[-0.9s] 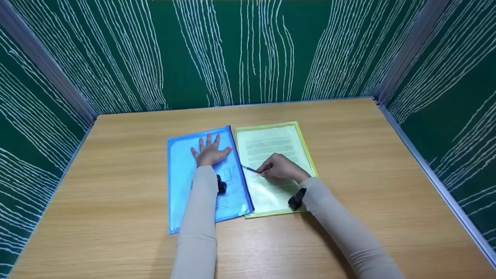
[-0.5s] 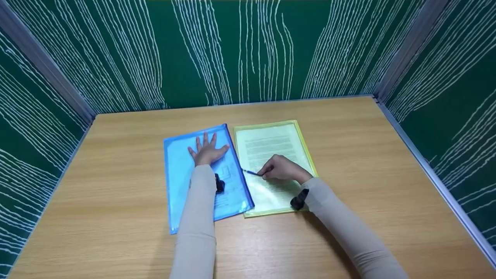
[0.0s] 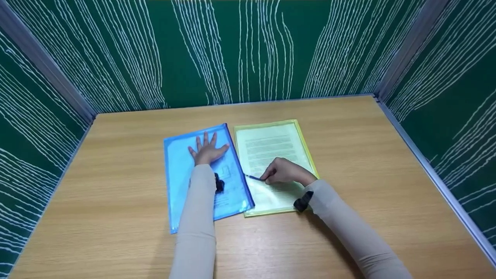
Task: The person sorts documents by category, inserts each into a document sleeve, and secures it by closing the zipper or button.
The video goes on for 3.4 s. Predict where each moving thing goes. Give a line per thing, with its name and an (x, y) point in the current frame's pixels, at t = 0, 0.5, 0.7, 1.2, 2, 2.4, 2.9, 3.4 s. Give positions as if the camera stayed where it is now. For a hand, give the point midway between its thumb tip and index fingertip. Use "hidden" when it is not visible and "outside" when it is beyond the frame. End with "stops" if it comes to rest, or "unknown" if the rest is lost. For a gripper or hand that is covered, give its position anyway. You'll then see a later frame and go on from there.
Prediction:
right hand: (274, 180) (276, 183) (277, 186) (279, 192) (286, 202) (289, 208) stops

